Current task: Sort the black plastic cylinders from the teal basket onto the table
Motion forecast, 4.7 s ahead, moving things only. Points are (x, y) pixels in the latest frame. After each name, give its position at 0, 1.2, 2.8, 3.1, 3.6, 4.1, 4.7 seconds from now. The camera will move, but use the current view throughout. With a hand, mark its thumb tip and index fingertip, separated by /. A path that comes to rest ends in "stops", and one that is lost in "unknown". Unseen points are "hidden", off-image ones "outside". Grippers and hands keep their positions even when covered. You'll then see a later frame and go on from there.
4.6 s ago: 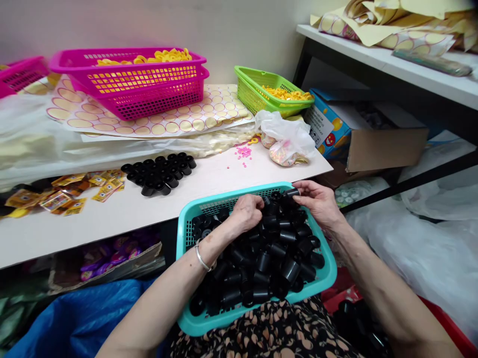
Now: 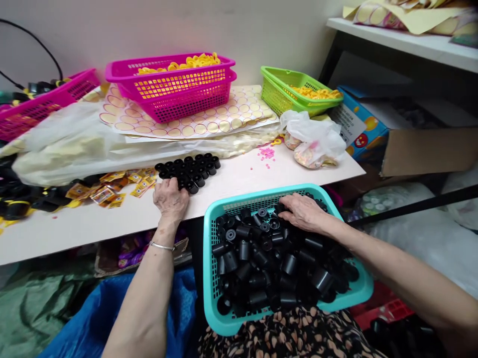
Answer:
left hand: (182, 189)/(179, 184) (248, 209)/(246, 208) (263, 220)/(264, 222) (265, 219)/(268, 221) (286, 227)/(290, 228) (301, 254)/(313, 252) (277, 230)/(281, 220)
right hand: (282, 214)/(283, 211) (288, 202)/(291, 207) (292, 214)/(290, 218) (306, 202)/(305, 206) (416, 225)/(422, 224) (354, 274)/(331, 262) (333, 246)/(328, 235)

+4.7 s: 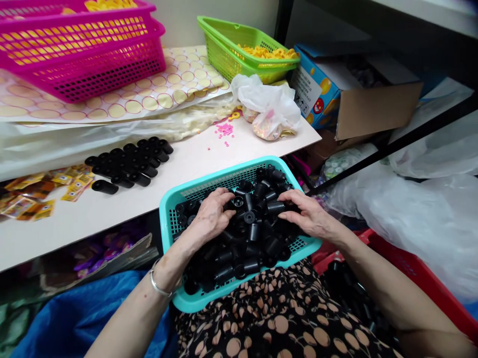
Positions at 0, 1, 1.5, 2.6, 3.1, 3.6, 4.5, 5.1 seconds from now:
black plastic cylinder: (276, 207) (306, 171) (313, 185) (264, 196) (212, 174) (181, 181) (131, 191) (131, 191)
black plastic cylinder: hidden hidden hidden hidden hidden hidden (296, 206) (283, 191)
left hand: (234, 210)/(238, 200) (265, 210)/(265, 210) (296, 217)/(300, 208) (271, 210)/(264, 190) (213, 182)/(206, 168) unknown
right hand: (282, 215)/(278, 206) (307, 178)/(308, 168) (318, 192)/(316, 177) (264, 202)/(260, 183) (264, 187)/(260, 176) (304, 231)/(299, 229) (295, 217)/(296, 201) (282, 201)/(287, 181)

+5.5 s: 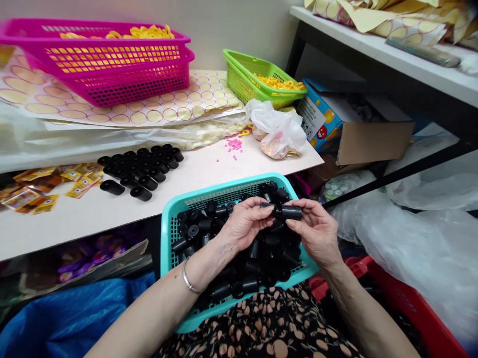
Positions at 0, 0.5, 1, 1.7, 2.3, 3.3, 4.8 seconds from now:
black plastic cylinder: (291, 213) (280, 212) (134, 198) (121, 206) (117, 191) stops
left hand: (274, 211)/(267, 203) (279, 208)/(282, 211) (153, 193)/(137, 186) (124, 207)/(111, 201) (135, 195)/(124, 191) (256, 228)/(247, 229) (253, 213)/(257, 205)
right hand: (288, 222)/(295, 205) (278, 223)/(280, 203) (287, 191)/(284, 189) (270, 211)/(269, 209) (266, 207)/(265, 199) (273, 206)/(267, 200) (280, 214)/(281, 201)

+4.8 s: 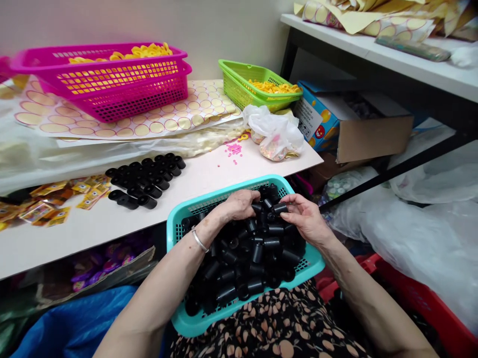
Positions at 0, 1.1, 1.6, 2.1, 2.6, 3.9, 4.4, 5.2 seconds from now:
black plastic cylinder: (280, 209) (254, 212) (124, 215) (130, 233) (148, 227) (219, 217) (213, 220) (224, 223)
left hand: (256, 215)/(260, 207) (266, 225)/(265, 215) (142, 208)/(126, 210) (106, 214)/(124, 219) (148, 204)/(155, 206) (225, 201)/(223, 210) (218, 207)/(217, 212) (228, 212)/(228, 216)
right hand: (282, 216)/(282, 202) (258, 236)/(254, 205) (274, 209)/(265, 204) (268, 222)/(259, 218) (252, 223)/(254, 220) (251, 217)/(248, 211) (244, 235)/(253, 235) (241, 232)/(238, 216)

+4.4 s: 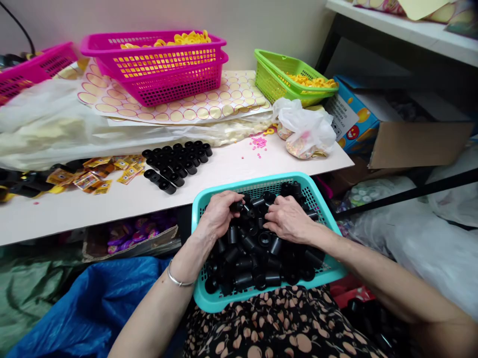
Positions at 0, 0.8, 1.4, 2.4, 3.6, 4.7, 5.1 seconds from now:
black plastic cylinder: (238, 207) (250, 211) (218, 221) (203, 236) (245, 221) (155, 201) (148, 191)
left hand: (244, 195)/(242, 200) (255, 200)/(254, 205) (222, 210)/(222, 211) (206, 224)/(206, 225) (234, 220)/(237, 224) (171, 201)/(161, 198) (160, 194)/(154, 192)
right hand: (264, 226)/(273, 227) (266, 222)/(263, 206) (261, 247)/(257, 237) (248, 237)/(239, 232) (251, 229)/(251, 212) (272, 213)/(266, 197) (296, 268)/(281, 242)

